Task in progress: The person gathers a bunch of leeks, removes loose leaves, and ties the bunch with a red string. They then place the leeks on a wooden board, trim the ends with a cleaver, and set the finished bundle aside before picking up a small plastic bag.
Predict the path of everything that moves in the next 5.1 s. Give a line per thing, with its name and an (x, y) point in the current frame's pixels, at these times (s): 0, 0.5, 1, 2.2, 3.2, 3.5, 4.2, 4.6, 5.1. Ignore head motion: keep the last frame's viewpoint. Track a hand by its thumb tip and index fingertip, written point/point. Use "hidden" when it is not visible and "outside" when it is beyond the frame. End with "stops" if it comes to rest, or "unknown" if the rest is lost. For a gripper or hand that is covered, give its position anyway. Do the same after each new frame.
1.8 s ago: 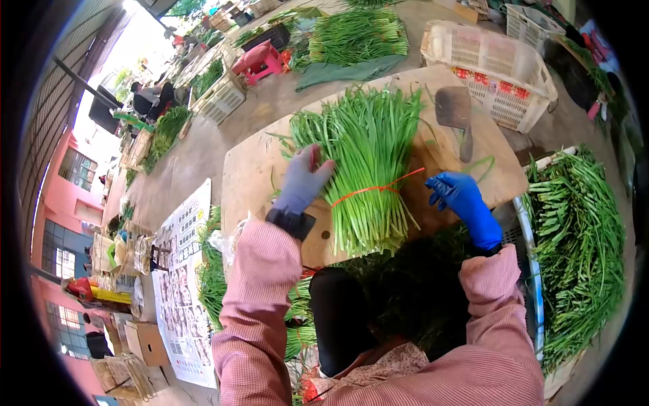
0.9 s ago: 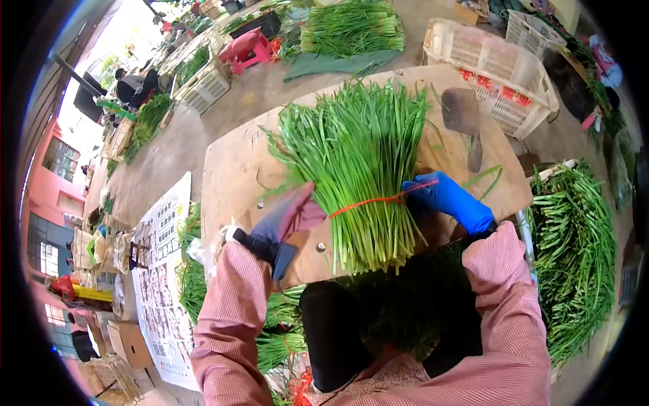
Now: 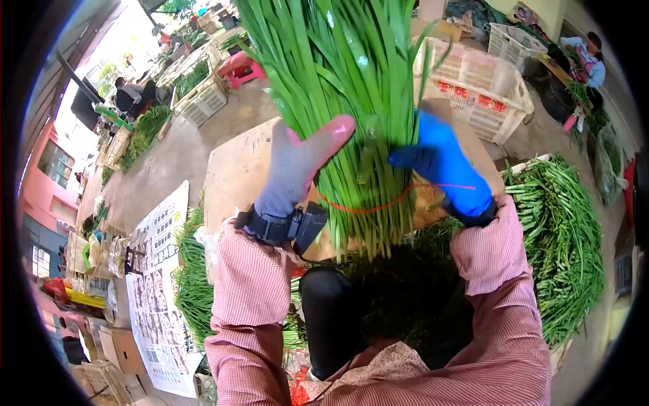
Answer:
leek bundle tied with red string: (350, 112) (390, 109) (303, 139) (358, 191) (377, 201) (372, 206) (367, 204) (377, 201) (391, 195)
left hand: (343, 125)/(334, 103) (378, 138)/(389, 137) (306, 183)/(312, 171) (400, 201)/(406, 163) (417, 221)/(435, 190) (407, 244)/(434, 206) (413, 241)/(434, 208) (416, 240)/(437, 204) (413, 239)/(431, 186)
right hand: (391, 152)/(381, 114) (393, 163)/(393, 140) (340, 116)/(328, 95) (405, 196)/(404, 208) (408, 231)/(410, 242) (448, 219)/(441, 223) (432, 165)/(430, 164) (475, 154)/(471, 142) (464, 157)/(460, 153)

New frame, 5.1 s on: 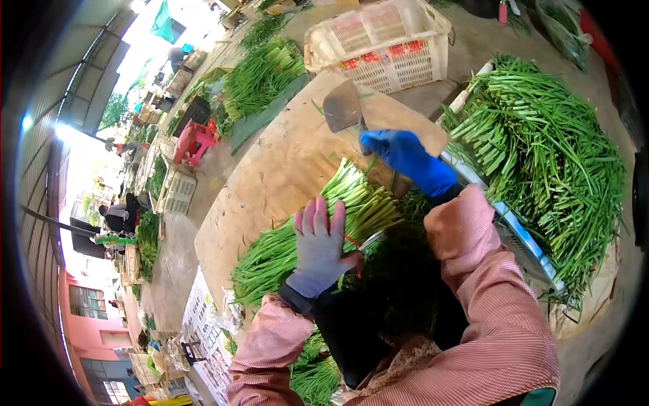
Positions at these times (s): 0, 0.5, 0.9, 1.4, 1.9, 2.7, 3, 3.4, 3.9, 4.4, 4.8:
leek bundle tied with red string: (304, 231) (317, 230) (322, 230) (326, 229) (328, 227) (316, 229) (313, 232) (312, 234) (307, 234) stops
left hand: (356, 253)/(339, 200) (354, 246)/(325, 191) (357, 246)/(331, 190) (366, 245)/(334, 189) (366, 246)/(336, 190) (362, 236)/(329, 178) (362, 245)/(336, 184) (357, 243)/(335, 186) (360, 242)/(337, 187) (359, 243)/(341, 192) (360, 245)/(347, 195)
right hand: (365, 145)/(364, 141) (384, 160)/(396, 175) (380, 172)/(389, 175) (395, 165)/(401, 181) (395, 182)/(399, 183) (375, 205)/(370, 186) (369, 199)/(366, 184) (379, 190)/(375, 183) (363, 201)/(373, 201) (379, 188)/(381, 192) (346, 167)/(351, 161)

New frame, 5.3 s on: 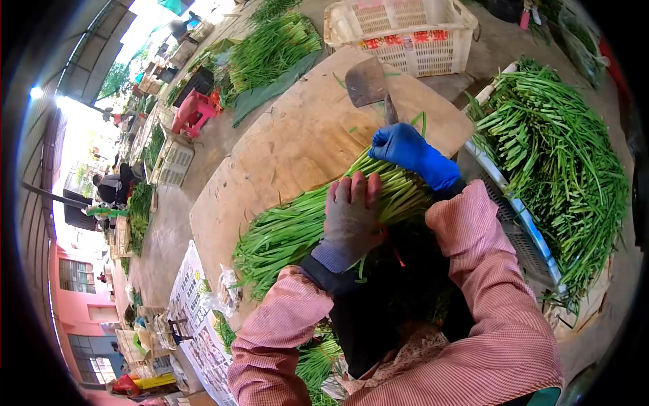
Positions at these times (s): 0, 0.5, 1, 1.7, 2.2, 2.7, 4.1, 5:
leek bundle tied with red string: (324, 215) (328, 211) (320, 220) (318, 233) (315, 221) (308, 240) (290, 241) (207, 367)
left hand: (383, 229)/(376, 171) (382, 230)/(370, 168) (377, 220)/(354, 159) (371, 226)/(354, 164) (376, 219)/(353, 177) (376, 217)/(347, 161) (373, 205)/(358, 189) outside/(148, 335)
right hand: (371, 148)/(376, 145) (371, 145)/(373, 144) (425, 188)/(414, 170) (372, 250)/(379, 262) (337, 180)/(347, 202) (364, 205)/(362, 203) (332, 174)/(328, 165) unknown

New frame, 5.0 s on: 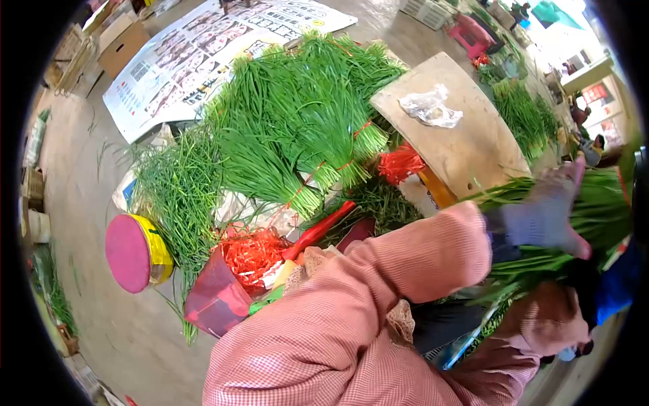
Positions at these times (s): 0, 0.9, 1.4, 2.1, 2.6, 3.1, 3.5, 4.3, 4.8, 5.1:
leek bundle tied with red string: (563, 223) (285, 146) (271, 147) (276, 150) stops
small clear plastic bag with food: (431, 108) (431, 108) (431, 108) (433, 109) (427, 114) (421, 137) (403, 154) (435, 197) (472, 346) (506, 351)
left hand: (578, 253)/(571, 153) (285, 161)/(277, 92) (287, 165)/(304, 133) (419, 85)/(409, 82) (415, 120)/(413, 112) (412, 148)/(413, 140) (382, 143)/(403, 146) (427, 184)/(439, 178) (482, 320)/(494, 310) (472, 297)/(485, 285)

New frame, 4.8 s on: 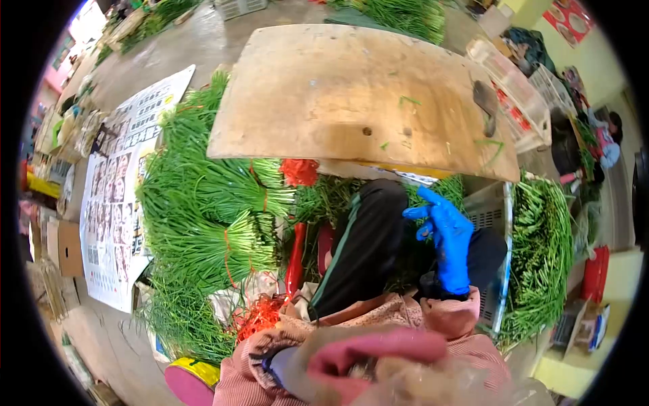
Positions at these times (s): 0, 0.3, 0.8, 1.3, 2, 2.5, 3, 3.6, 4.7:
small clear plastic bag with food: (426, 384) (480, 382) (391, 355) (269, 319) (249, 328) (242, 283) (268, 356) (354, 343) (290, 86)
length of red string: hidden hidden hidden hidden hidden (309, 194) (336, 215) (421, 139) (422, 122)
left hand: (372, 396)/(429, 340) (325, 383)/(379, 327) (257, 325)/(296, 286) (201, 309)/(229, 281) (193, 308)/(211, 287) (195, 272)/(210, 250) (204, 339)/(220, 317) (304, 341)/(341, 311) (264, 87)/(258, 54)
right hand: (437, 202)/(423, 190) (408, 204)/(397, 193) (308, 189)/(301, 177) (281, 192)/(291, 194) (313, 187)/(321, 168) (303, 184)/(307, 185) (315, 189)/(330, 208) (470, 133)/(454, 168) (418, 143)/(411, 155)

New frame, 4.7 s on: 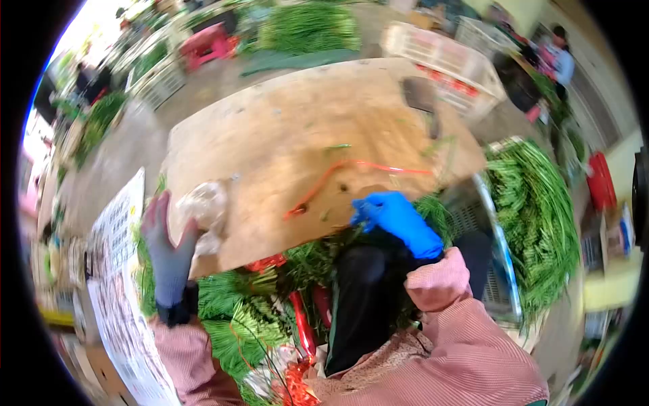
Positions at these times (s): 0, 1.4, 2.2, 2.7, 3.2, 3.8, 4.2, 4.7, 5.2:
loose bunch of leeks: hidden (581, 209) (584, 210) (600, 246) (600, 257) (597, 270) (586, 280) (590, 302) (606, 326)
left hand: (185, 222)/(164, 194) (565, 153)/(550, 132) (557, 188)/(535, 166) (552, 238)/(547, 206) (573, 219)/(567, 208) (549, 280)/(565, 252) (556, 286)/(573, 272) (552, 299)/(559, 286) (575, 310)/(579, 281)
right hand: (355, 200)/(355, 212) (577, 271)/(570, 273) (573, 254)/(566, 255) (557, 248)/(557, 242) (552, 250)/(553, 243) (558, 263)/(546, 267) (557, 280)/(554, 275) (563, 308)/(562, 298) (575, 329)/(579, 318)

